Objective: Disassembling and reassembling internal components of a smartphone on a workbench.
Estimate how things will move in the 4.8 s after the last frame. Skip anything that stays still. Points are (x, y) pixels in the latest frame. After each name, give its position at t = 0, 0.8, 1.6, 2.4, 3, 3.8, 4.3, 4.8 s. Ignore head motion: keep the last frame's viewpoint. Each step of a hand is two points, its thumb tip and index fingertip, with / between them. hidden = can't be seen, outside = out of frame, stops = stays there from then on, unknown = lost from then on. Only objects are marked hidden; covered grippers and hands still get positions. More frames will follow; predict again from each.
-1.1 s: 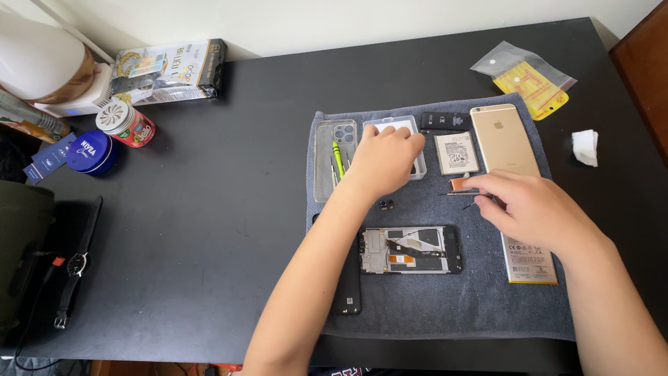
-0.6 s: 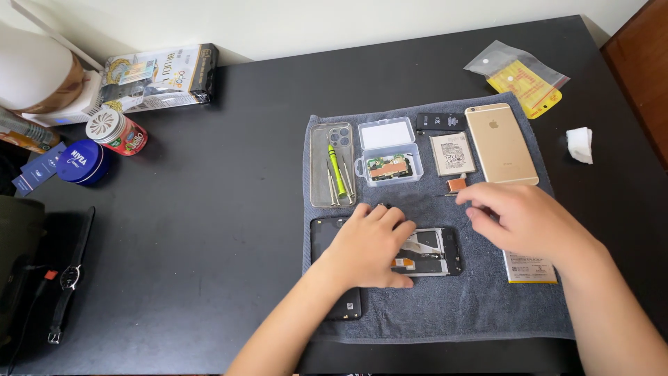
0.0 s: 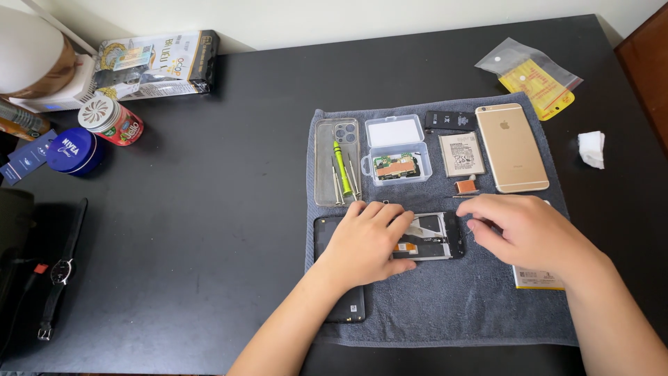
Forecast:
left hand: (411, 266)/(409, 216) (397, 271)/(387, 214) stops
right hand: (473, 227)/(462, 218) (460, 243)/(453, 245) (457, 248)/(447, 243) (458, 252)/(446, 251) (464, 255)/(453, 262) (464, 250)/(439, 241) (461, 249)/(437, 243) (459, 245)/(445, 239)

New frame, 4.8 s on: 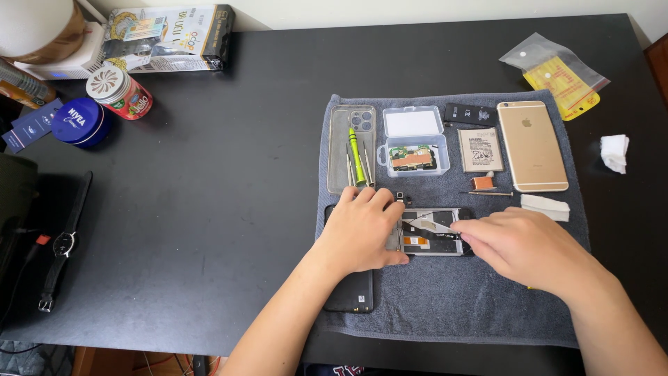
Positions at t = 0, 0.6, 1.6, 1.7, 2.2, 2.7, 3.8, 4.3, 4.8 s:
left hand: (406, 263)/(398, 207) (405, 262)/(398, 207) (405, 262)/(396, 209) (405, 262)/(397, 209) (405, 262)/(396, 209) (405, 261)/(396, 210) (405, 260)/(398, 208) (415, 257)/(412, 214) (450, 249)/(453, 255)
right hand: (472, 242)/(458, 235) (474, 243)/(450, 233) (474, 246)/(451, 233) (476, 246)/(450, 233) (472, 245)/(456, 234) (474, 246)/(450, 234) (474, 238)/(459, 232) (472, 242)/(454, 233) (484, 230)/(468, 219)

